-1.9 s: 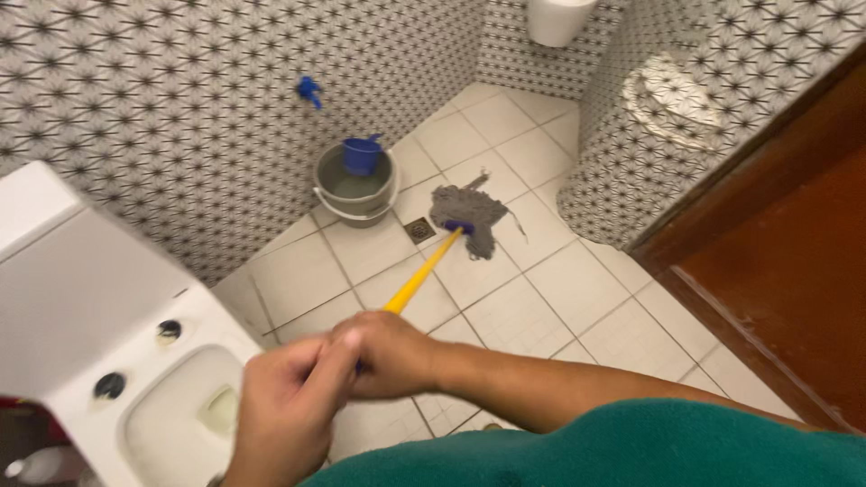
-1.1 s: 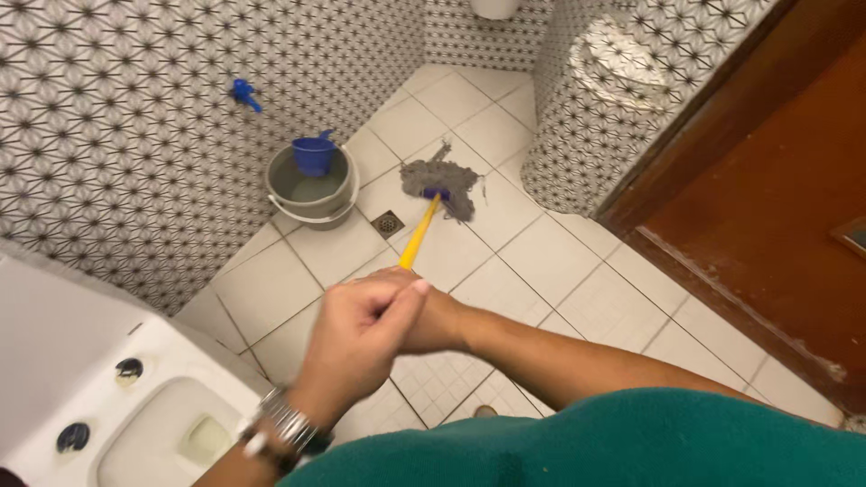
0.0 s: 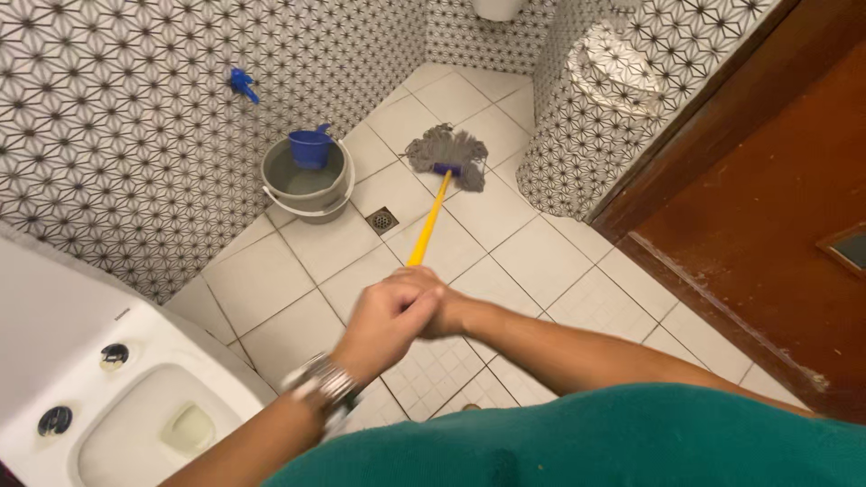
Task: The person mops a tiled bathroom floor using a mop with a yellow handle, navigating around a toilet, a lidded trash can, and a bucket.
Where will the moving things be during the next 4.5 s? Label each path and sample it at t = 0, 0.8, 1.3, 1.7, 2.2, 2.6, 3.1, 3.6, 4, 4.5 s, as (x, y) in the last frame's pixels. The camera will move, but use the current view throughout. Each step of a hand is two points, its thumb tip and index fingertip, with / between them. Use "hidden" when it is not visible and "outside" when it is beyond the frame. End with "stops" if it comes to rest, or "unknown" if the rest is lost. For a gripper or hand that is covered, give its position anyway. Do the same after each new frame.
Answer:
string mop with yellow handle: (434, 212) (453, 224) (472, 204) (481, 227) (484, 202) (495, 208) (503, 208) (508, 196) (556, 169) (622, 155)
left hand: (437, 295)/(420, 317) (453, 307)/(428, 340) (493, 288)/(490, 293) (501, 279)/(476, 323) (500, 281)/(486, 295) (524, 289)/(485, 308) (521, 299)/(491, 324) (526, 267)/(519, 281) (683, 243)/(702, 235) (646, 200)/(648, 169)
right hand: (392, 321)/(386, 307) (397, 329)/(399, 317) (433, 315)/(438, 307) (407, 320)/(410, 312) (431, 303)/(438, 294) (446, 312)/(449, 299) (451, 316)/(452, 303) (460, 287)/(460, 279) (550, 240)/(560, 204) (634, 220)/(652, 211)

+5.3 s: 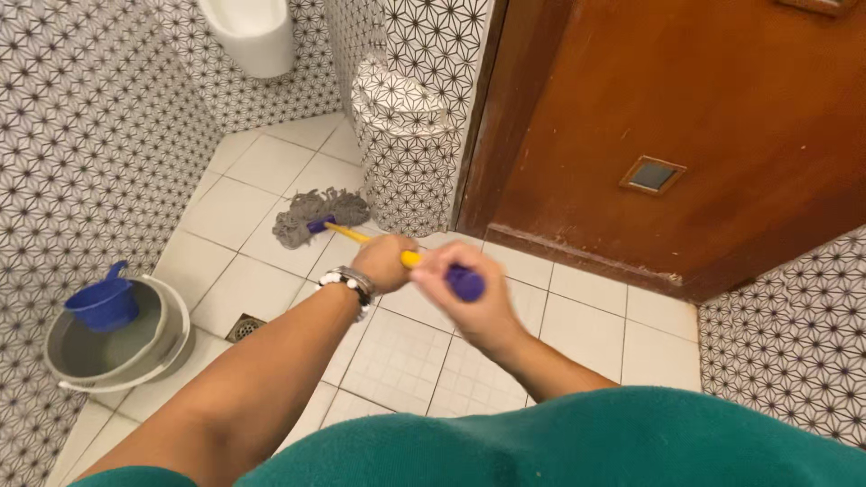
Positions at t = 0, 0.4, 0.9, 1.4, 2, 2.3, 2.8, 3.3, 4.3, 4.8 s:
string mop with yellow handle: (355, 235) (335, 228) (309, 191) (294, 172) (268, 156) (301, 154) (358, 125) (327, 145) (247, 96) (244, 103)
left hand: (426, 268)/(416, 262) (446, 252)/(432, 256) (393, 239)/(380, 236) (382, 212)/(375, 212) (369, 198)/(360, 203) (365, 203)/(356, 202) (429, 181)/(420, 185) (392, 216)/(377, 207) (352, 144)/(346, 152) (319, 165)/(312, 166)
right hand: (416, 276)/(436, 277) (519, 188)/(500, 235) (393, 212)/(382, 228) (373, 173)/(367, 189) (342, 119)/(367, 150) (349, 185)/(360, 199) (468, 100)/(471, 137) (400, 178)/(419, 199) (358, 43)/(375, 77) (307, 122)/(315, 141)

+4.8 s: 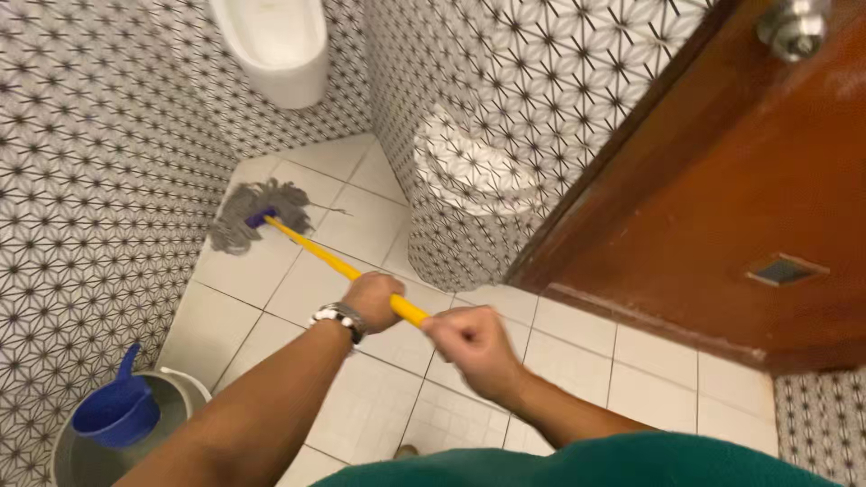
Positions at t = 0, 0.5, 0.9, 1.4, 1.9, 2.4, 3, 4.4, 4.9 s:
string mop with yellow handle: (322, 254) (387, 248) (355, 216) (351, 223) (411, 258) (373, 273) (383, 301) (598, 368) (575, 347)
left hand: (408, 308)/(397, 307) (488, 306)/(476, 305) (421, 276)/(412, 271) (423, 280)/(414, 275) (559, 294)/(543, 290) (448, 309)/(436, 303) (470, 323)/(453, 311) (700, 399)/(684, 391) (623, 373)/(610, 366)
right hand: (436, 327)/(447, 354) (557, 310)/(584, 362) (428, 278)/(450, 310) (450, 289)/(446, 312) (781, 206)/(795, 280) (593, 298)/(607, 349) (691, 278)/(698, 331) outside outside

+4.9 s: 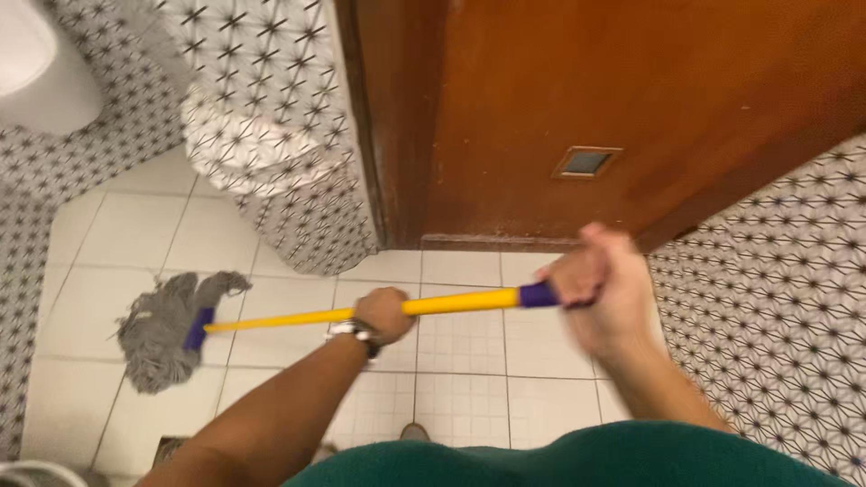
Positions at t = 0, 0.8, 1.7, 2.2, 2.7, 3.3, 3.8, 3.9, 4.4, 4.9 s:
string mop with yellow handle: (298, 319) (309, 335) (256, 396) (350, 371) (493, 368) (455, 361) (544, 378) (513, 376) (480, 410) (391, 414)
left hand: (415, 317)/(406, 313) (421, 348)/(405, 344) (447, 386)/(430, 381) (517, 360)/(505, 354) (700, 385)/(667, 375) (559, 360)/(546, 360) (720, 376)/(693, 367) (656, 366)/(640, 360) (656, 398)/(634, 386) (517, 387)/(506, 383)
right hand: (596, 234)/(607, 276) (593, 284)/(594, 327) (730, 371)/(704, 425) (828, 294)/(794, 334) outside (838, 329)/(839, 352) outside outside outside (796, 377)/(787, 389)

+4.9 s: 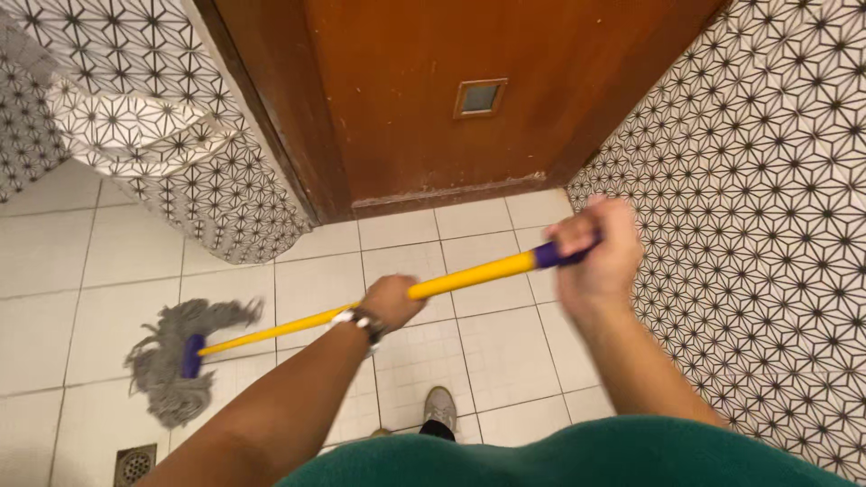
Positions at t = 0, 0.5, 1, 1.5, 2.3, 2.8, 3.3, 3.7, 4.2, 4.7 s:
string mop with yellow handle: (295, 326) (376, 311) (295, 320) (386, 329) (621, 265) (352, 323) (482, 314) (392, 302) (472, 301) (368, 309)
left hand: (428, 296)/(420, 297) (563, 288)/(546, 286) (451, 306)/(445, 306) (606, 325)/(593, 315) (612, 279)/(590, 269) (463, 318)/(447, 315) (646, 310)/(620, 302) (478, 304)/(461, 298) (616, 286)/(592, 281) (501, 287)/(477, 284)
right hand: (600, 203)/(596, 215) outside (660, 241)/(656, 272) outside outside (645, 291)/(647, 302) outside (676, 277)/(668, 280) outside (656, 221)/(651, 246)

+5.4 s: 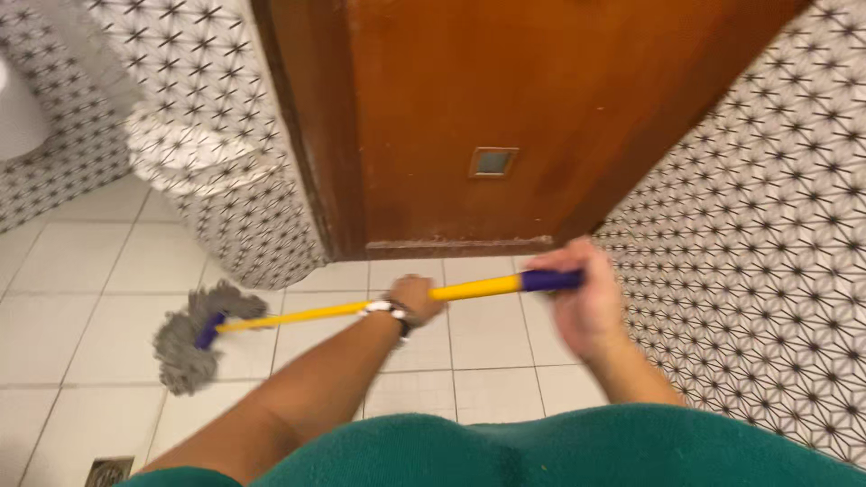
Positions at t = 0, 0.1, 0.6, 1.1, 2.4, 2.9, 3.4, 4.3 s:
string mop with yellow handle: (311, 315) (261, 319) (248, 327) (157, 342) (241, 270) (264, 288) (158, 331) (137, 366)
left hand: (444, 308)/(429, 300) (376, 325)/(360, 313) (397, 328)/(387, 321) (293, 374)/(283, 360) (381, 272)/(368, 270) (420, 287)/(409, 288) (306, 347)/(278, 327) (312, 367)/(293, 357)
right hand: (581, 245)/(567, 264) (462, 299)/(441, 304) (443, 315)/(440, 309) (304, 389)/(296, 371) (375, 263)/(365, 256) (427, 275)/(412, 271) (292, 347)/(285, 335) (300, 372)/(292, 361)

